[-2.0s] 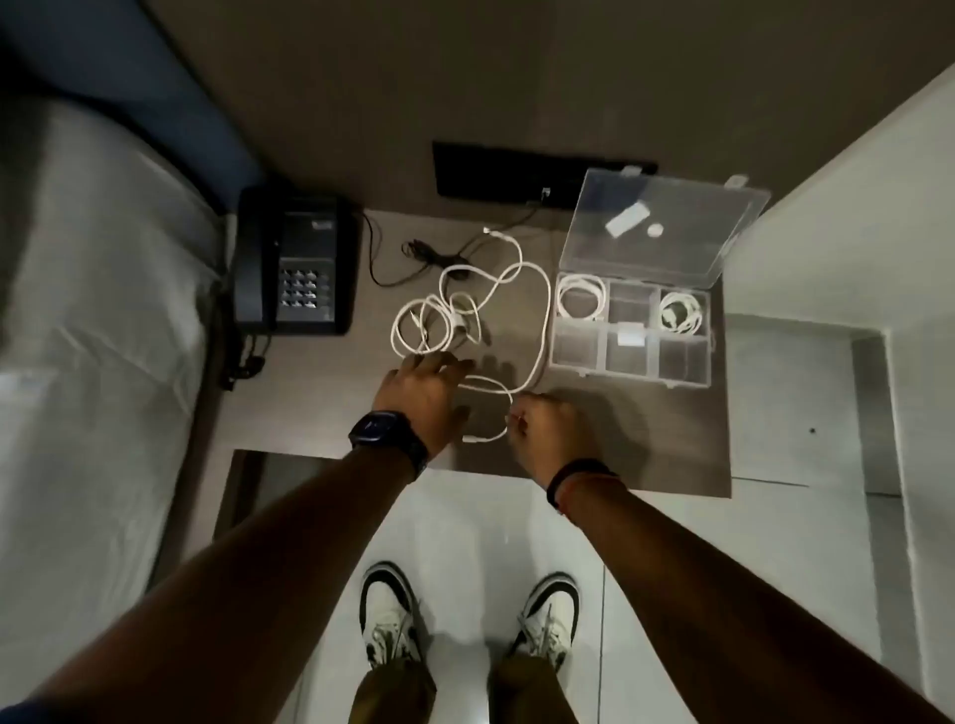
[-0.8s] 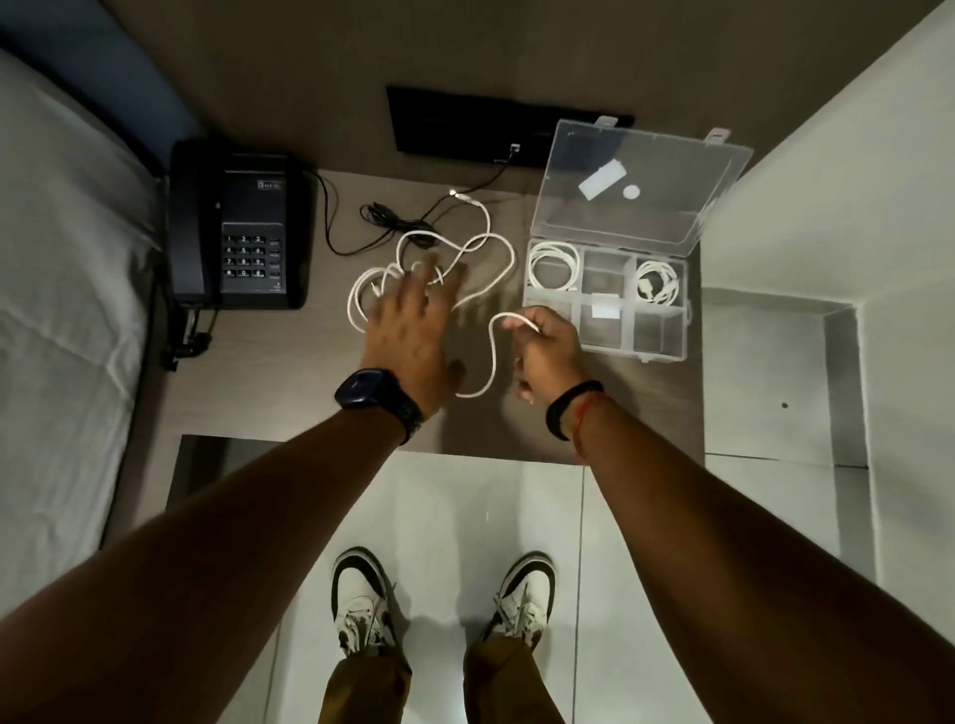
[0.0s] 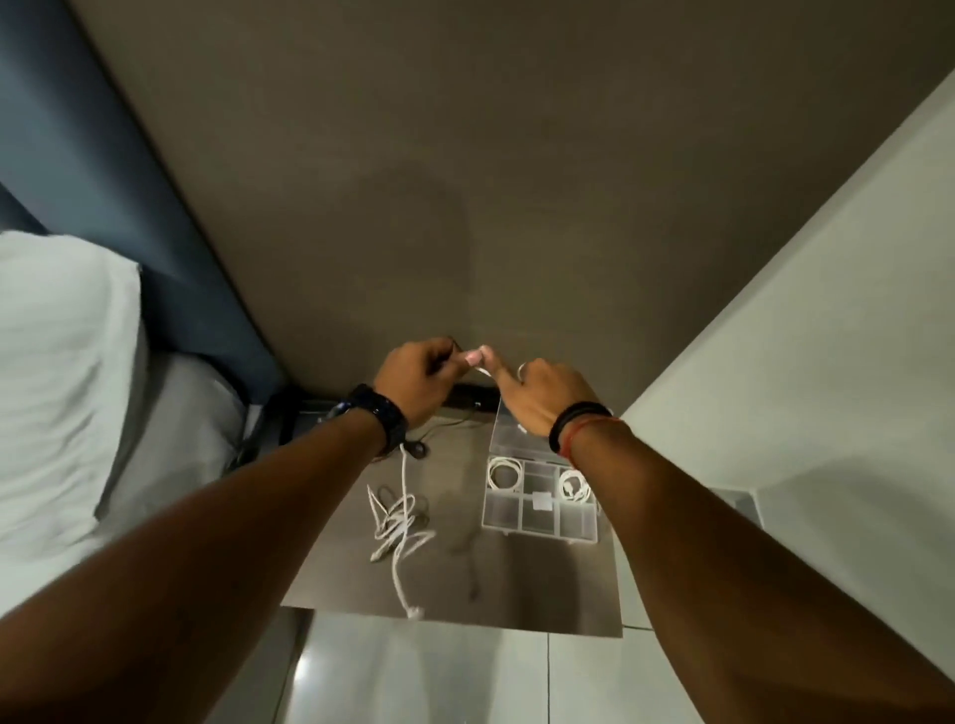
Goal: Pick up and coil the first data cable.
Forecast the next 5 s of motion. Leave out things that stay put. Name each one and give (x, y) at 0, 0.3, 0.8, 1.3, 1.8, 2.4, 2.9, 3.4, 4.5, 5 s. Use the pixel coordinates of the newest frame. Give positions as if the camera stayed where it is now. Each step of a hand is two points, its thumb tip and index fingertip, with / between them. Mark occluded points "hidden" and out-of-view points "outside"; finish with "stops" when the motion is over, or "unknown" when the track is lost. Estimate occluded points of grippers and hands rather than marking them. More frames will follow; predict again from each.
white data cable: (404, 475) (452, 313) (492, 266) outside (508, 28) outside outside outside outside outside
left hand: (474, 348)/(454, 380) (442, 283)/(441, 319) (457, 240)/(446, 285) (472, 121)/(462, 200) (433, 45)/(402, 127) outside outside outside outside/(548, 49) outside
right hand: (484, 346)/(519, 402) (468, 258)/(492, 314) (462, 221)/(509, 304) outside outside outside unknown

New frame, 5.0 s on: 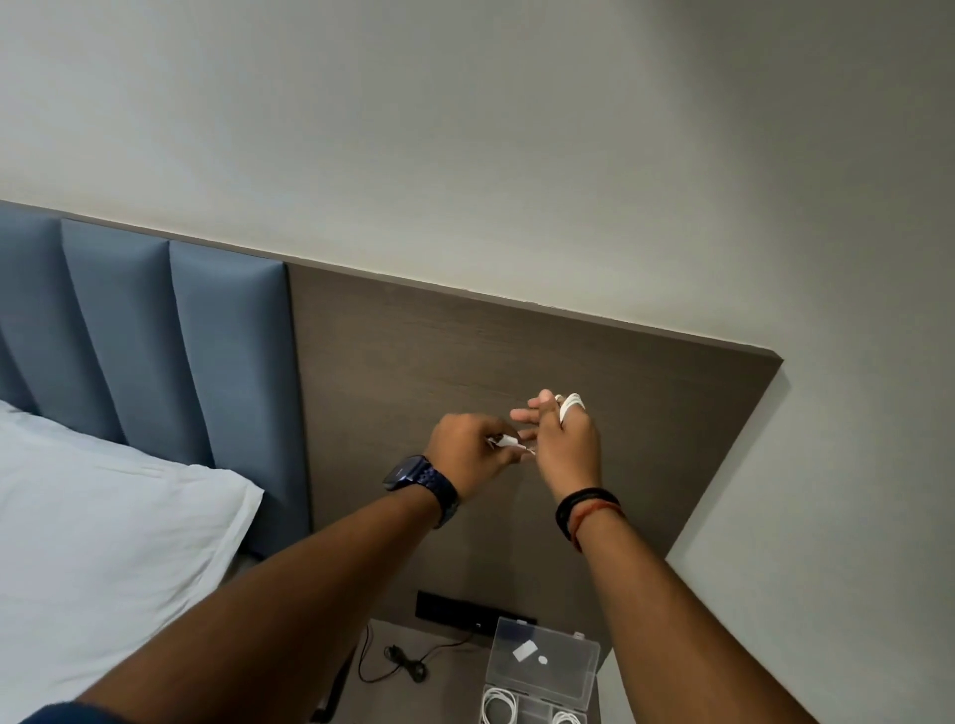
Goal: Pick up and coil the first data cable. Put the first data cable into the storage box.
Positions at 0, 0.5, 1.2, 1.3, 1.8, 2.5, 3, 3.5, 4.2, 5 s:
white data cable: (564, 411) (529, 440) (530, 449) (529, 449) (515, 440) (519, 457) (525, 473) (542, 490) (559, 645) outside
left hand: (526, 445)/(518, 434) (519, 428)/(513, 406) (513, 409)/(525, 423) (515, 417)/(520, 439) (501, 410)/(510, 419) (508, 430)/(510, 434) (524, 464)/(520, 459) (540, 486)/(535, 472) (554, 635)/(546, 628) outside
right hand: (548, 392)/(532, 408) (530, 400)/(508, 400) (518, 403)/(493, 424) (518, 405)/(494, 427) (508, 413)/(493, 424) (510, 448)/(520, 455) (514, 464)/(523, 467) (533, 483)/(538, 480) (563, 642)/(563, 636) outside

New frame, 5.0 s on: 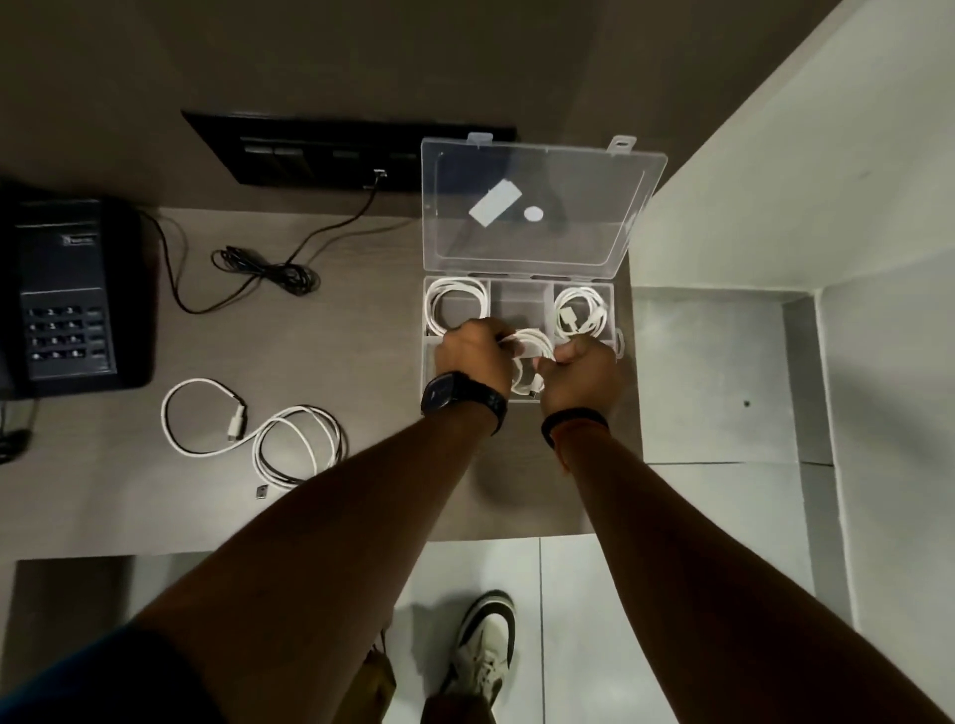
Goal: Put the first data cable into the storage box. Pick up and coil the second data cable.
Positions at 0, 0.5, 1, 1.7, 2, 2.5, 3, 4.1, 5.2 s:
white data cable: (527, 360) (527, 372) (531, 374) (545, 373) (542, 374) (547, 371) (558, 360) (542, 361) (547, 372)
white data cable: (269, 434) (269, 434) (269, 434) (269, 434) (269, 434) (269, 434) (269, 434) (269, 434) (221, 421)
left hand: (516, 341)/(515, 339) (514, 354)/(499, 349) (519, 365)/(514, 349) (534, 349)/(536, 349) (532, 351)/(522, 343) (529, 350)/(528, 352) (531, 357)/(529, 356) (528, 372)/(534, 368) (341, 396)/(331, 383)
right hand: (533, 360)/(545, 361) (544, 363)/(553, 360) (554, 358)/(560, 353) (571, 357)/(567, 357) (571, 359)/(567, 361) (560, 360)/(567, 361) (547, 395)/(546, 395) (543, 383)/(555, 375) (449, 404)/(457, 394)

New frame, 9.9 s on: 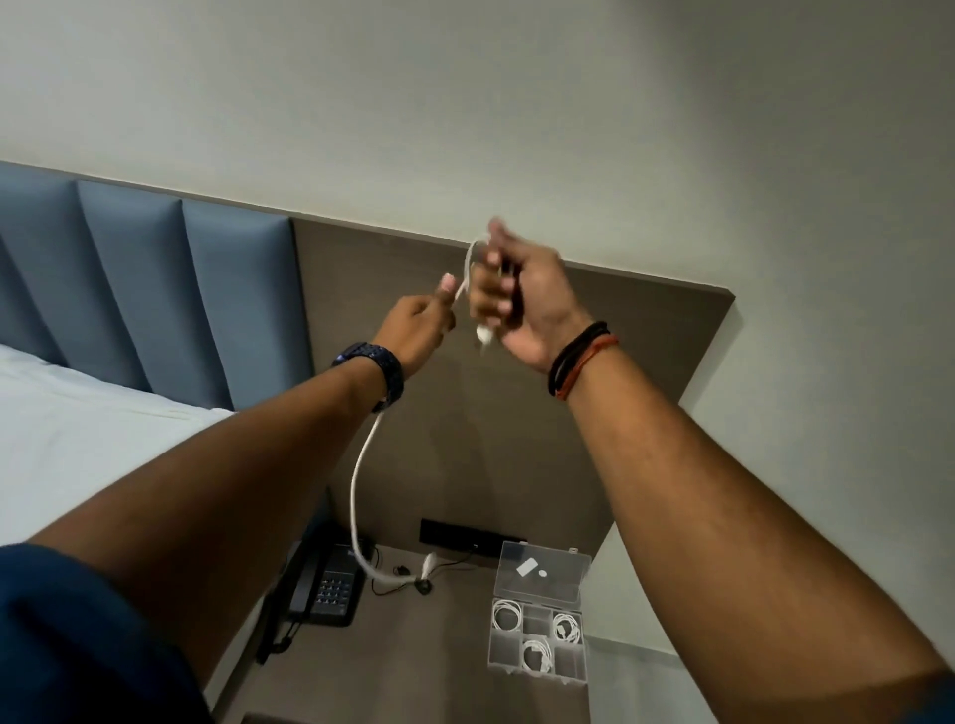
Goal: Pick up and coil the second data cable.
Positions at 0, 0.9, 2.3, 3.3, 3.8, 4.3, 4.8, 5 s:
white data cable: (466, 284) (597, 199) (543, 300) (530, 300) (521, 307) (497, 316) stops
left hand: (453, 274)/(453, 331) (491, 292)/(472, 342) (512, 288)/(513, 302) (519, 295)/(529, 306) (506, 297)/(504, 308) (466, 303)/(469, 305) (503, 304)/(488, 328) (492, 315)/(496, 325)
right hand: (492, 217)/(493, 261) (574, 164)/(566, 183) (567, 268)/(585, 298) (542, 263)/(569, 291) (517, 265)/(530, 292) (495, 270)/(497, 300) (503, 274)/(502, 309) (506, 269)/(505, 303)

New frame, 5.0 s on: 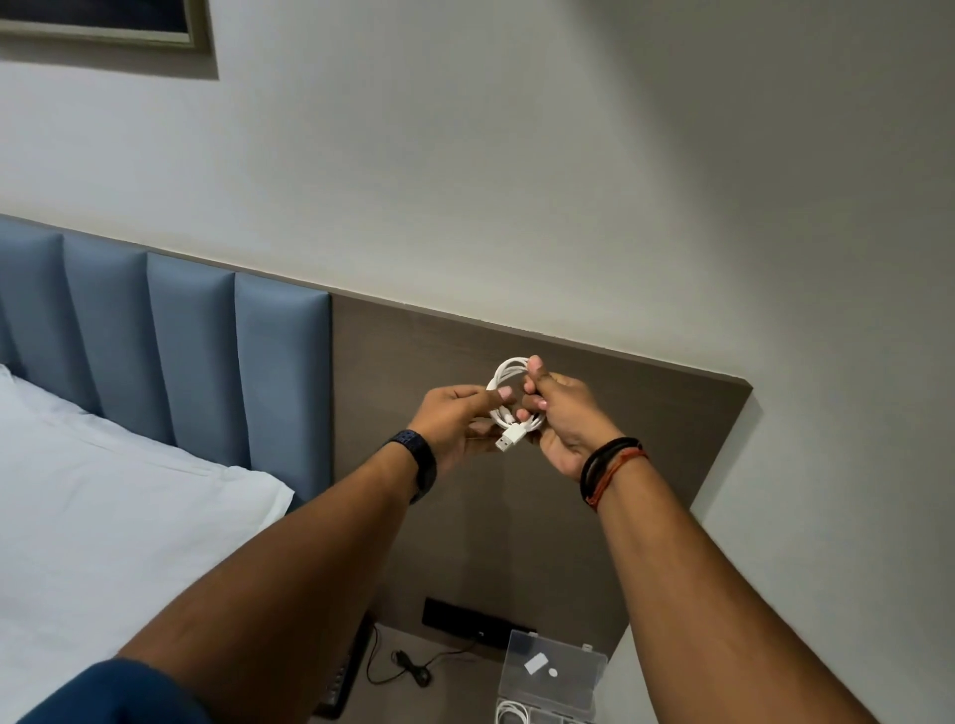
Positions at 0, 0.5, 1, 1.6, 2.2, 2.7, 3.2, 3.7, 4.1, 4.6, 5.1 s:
white data cable: (515, 397) (510, 417) (522, 411) (516, 421) (511, 423) (508, 422) (503, 416) (509, 419) (517, 423) (504, 427) (545, 482)
left hand: (513, 399)/(516, 408) (495, 421)/(489, 420) (493, 424)/(494, 420) (501, 440)/(498, 452) (506, 405)/(514, 404) (496, 399)/(502, 402) (484, 397)/(488, 400) (496, 398)/(501, 410) (508, 406)/(507, 410) (495, 410)/(496, 414) (536, 467)/(533, 476)
right hand: (528, 356)/(526, 389) (517, 375)/(516, 405) (536, 372)/(533, 400) (533, 378)/(532, 411) (528, 381)/(528, 412) (518, 404)/(506, 418) (524, 443)/(527, 429) (529, 420)/(532, 421) (530, 425)/(534, 419) (507, 444)/(505, 422) (570, 476)/(571, 478)

